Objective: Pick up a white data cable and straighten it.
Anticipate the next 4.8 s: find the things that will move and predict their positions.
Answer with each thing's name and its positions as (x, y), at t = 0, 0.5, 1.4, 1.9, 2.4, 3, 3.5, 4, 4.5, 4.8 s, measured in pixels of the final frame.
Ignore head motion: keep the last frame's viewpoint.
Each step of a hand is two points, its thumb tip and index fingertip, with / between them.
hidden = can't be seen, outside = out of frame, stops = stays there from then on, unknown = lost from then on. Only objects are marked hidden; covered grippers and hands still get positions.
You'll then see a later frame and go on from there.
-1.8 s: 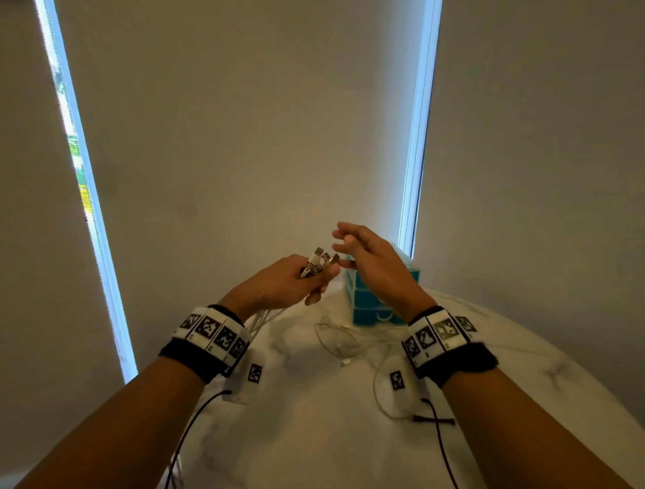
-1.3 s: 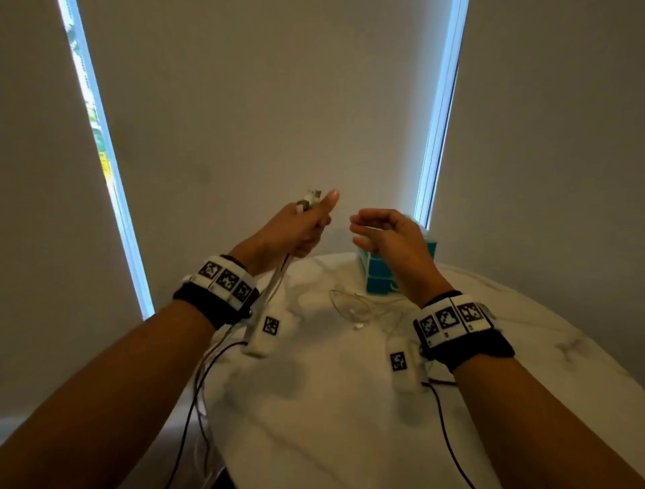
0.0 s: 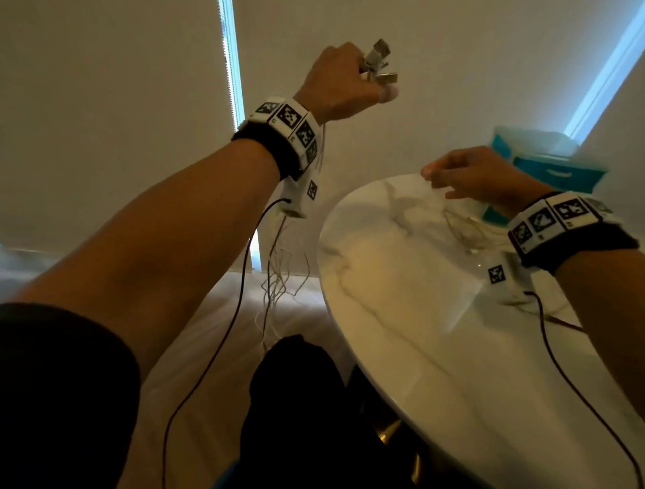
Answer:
bundle of data cables: (322, 146) (340, 204) (515, 208) (514, 189) (509, 175) (507, 163) (498, 157) (505, 85) (448, 148) (436, 151)
white data cable: (466, 230) (466, 230) (532, 221) (543, 219) (552, 217) (523, 213) (538, 202) (536, 184) (538, 177) (559, 122)
left hand: (397, 85)/(364, 95) (415, 165)/(384, 164) (554, 210)/(538, 224) (548, 193)/(521, 208) (544, 185)/(518, 195) (548, 160)/(538, 178) (544, 134)/(535, 162) (550, 53)/(535, 106) outside/(461, 46) outside/(464, 30)
right hand: (422, 175)/(422, 176) (483, 216)/(495, 220) (556, 224)/(555, 209) (577, 232)/(574, 215) (627, 232)/outside (551, 235)/(558, 233) (604, 199)/(565, 212) (589, 225)/(595, 223) outside outside

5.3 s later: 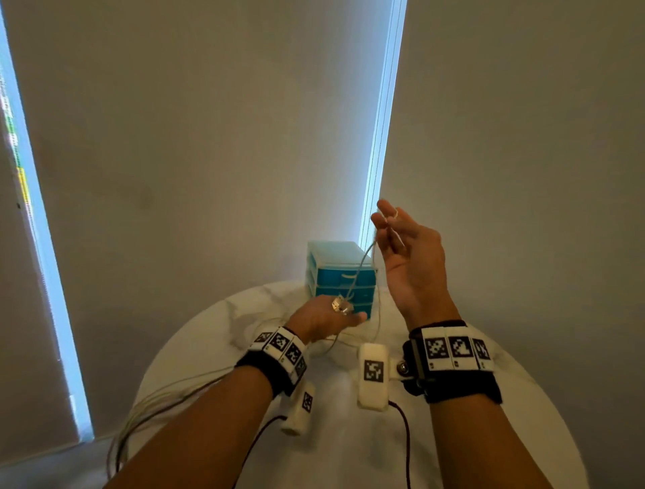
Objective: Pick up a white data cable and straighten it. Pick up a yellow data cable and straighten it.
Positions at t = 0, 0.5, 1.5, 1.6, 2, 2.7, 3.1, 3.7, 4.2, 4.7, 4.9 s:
bundle of data cables: (341, 305) (349, 320) (321, 309) (326, 310) (315, 311) (206, 318) (160, 337) (284, 290) (294, 323) (314, 313) (342, 348)
white data cable: (365, 257) (417, 282) (379, 334) (371, 341) (374, 312) (345, 295) (231, 313) hidden hidden hidden hidden
yellow data cable with black plug: (257, 325) (257, 325) (257, 325) (257, 325) (257, 325) (257, 325) (257, 325) (257, 325) (355, 349) (329, 375) (352, 362)
left hand: (367, 316)/(359, 311) (375, 321)/(358, 346) (341, 306)/(333, 316) (345, 308)/(336, 316) (325, 314)/(331, 309) (245, 237)/(237, 238) (180, 234)/(169, 228) (304, 298)/(298, 304) (309, 329)/(304, 343) (330, 325)/(326, 330) (355, 376)/(347, 374)
right hand: (392, 222)/(392, 211) (489, 227)/(481, 222) (385, 282)/(370, 293) (360, 299)/(371, 310) (406, 303)/(398, 306) (512, 272)/(517, 254) (306, 293)/(296, 300) (365, 330)/(359, 330) (410, 329)/(398, 321) (364, 307)/(336, 314) (385, 300)/(351, 301)

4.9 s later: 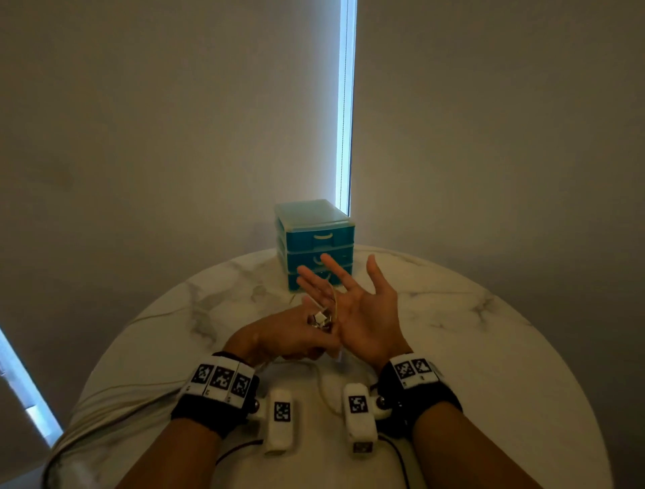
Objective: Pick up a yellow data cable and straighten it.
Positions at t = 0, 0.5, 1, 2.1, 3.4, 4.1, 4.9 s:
bundle of data cables: (321, 320) (251, 273) (259, 266) (127, 313) (38, 367) (29, 373) (165, 314)
yellow data cable with black plug: (333, 338) (319, 343) (304, 347) (291, 274) (179, 346) (152, 326) hidden
left hand: (339, 349)/(329, 348) (274, 258)/(277, 275) (283, 242)/(294, 267) (101, 147)/(101, 189) (59, 173)/(53, 229) (47, 177)/(40, 228) (233, 227)/(208, 261)
right hand: (366, 258)/(327, 264) (406, 273)/(400, 269) (301, 279)/(295, 266) (401, 229)/(384, 216) (177, 337)/(215, 349) (257, 265)/(256, 273) (199, 335)/(175, 291)

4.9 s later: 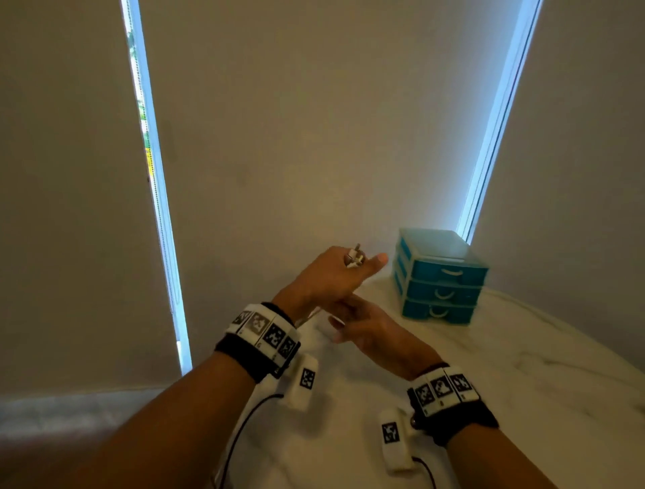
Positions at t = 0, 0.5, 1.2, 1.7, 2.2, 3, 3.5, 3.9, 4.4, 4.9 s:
bundle of data cables: (314, 313) (425, 328) (397, 385) (391, 383) (385, 380) (395, 388) (391, 387) (394, 384) (397, 380) (397, 377)
left hand: (386, 253)/(358, 277) (486, 297)/(460, 324) (481, 304)/(467, 326) (446, 316)/(453, 299) (452, 343)/(443, 325) (473, 305)/(478, 329) (464, 316)/(452, 331) (478, 310)/(478, 325) (454, 307)/(448, 303) (437, 323)/(441, 317)
right hand: (334, 338)/(319, 293) (380, 331)/(396, 350) (407, 327)/(426, 354) (389, 346)/(417, 348) (387, 343)/(396, 323) (405, 335)/(410, 343) (411, 336)/(404, 338) (412, 322)/(410, 331) (388, 343)/(430, 348) (382, 336)/(403, 336)

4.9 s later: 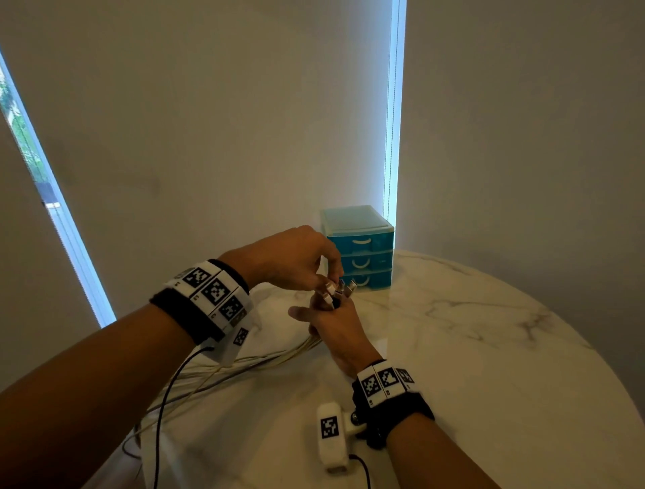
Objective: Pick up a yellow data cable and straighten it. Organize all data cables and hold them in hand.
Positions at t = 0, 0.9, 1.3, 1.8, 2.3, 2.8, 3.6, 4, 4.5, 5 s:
bundle of data cables: (305, 345) (306, 344) (321, 323) (288, 295) (298, 319) (285, 330) (296, 274) (274, 301) (274, 330) (262, 289)
left hand: (333, 288)/(337, 282) (335, 231)/(343, 244) (347, 319)/(319, 350) (211, 294)/(178, 332) (219, 265)/(201, 294) (246, 247)/(237, 289) (162, 339)/(139, 366) (115, 345)/(102, 315) (230, 254)/(259, 289) (182, 248)/(177, 284)
right hand: (291, 311)/(310, 307) (330, 272)/(337, 302) (346, 270)/(359, 294) (396, 224)/(403, 233) (352, 182)/(367, 214) (242, 283)/(259, 290) (341, 245)/(359, 245) (254, 275)/(267, 284) (243, 320)/(260, 319) (363, 230)/(360, 239)

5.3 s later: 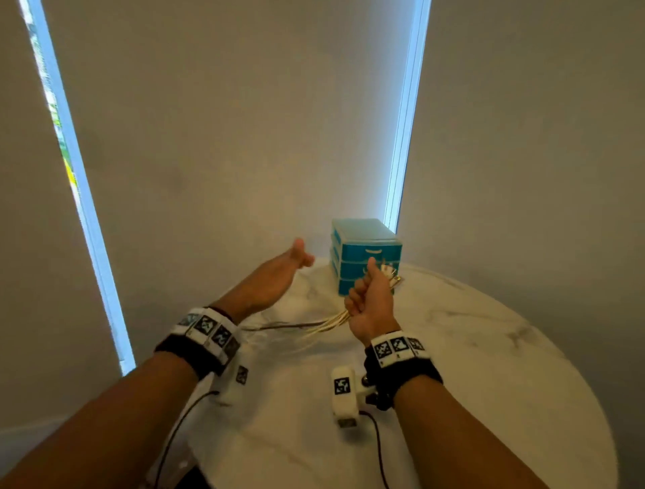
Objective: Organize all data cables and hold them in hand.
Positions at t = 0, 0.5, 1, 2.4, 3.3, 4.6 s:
bundle of data cables: (317, 326) (364, 317) (354, 290) (387, 281) (403, 305) (404, 294)
left hand: (297, 240)/(311, 265) (365, 301)/(354, 333) (340, 275)/(326, 293) (373, 270)/(373, 303) (391, 287)/(386, 318) (417, 272)/(410, 263)
right hand: (369, 262)/(369, 280) (392, 283)/(391, 295) (417, 278)/(413, 295) (420, 275)/(412, 281) (391, 287)/(377, 293) (372, 312)/(373, 323)

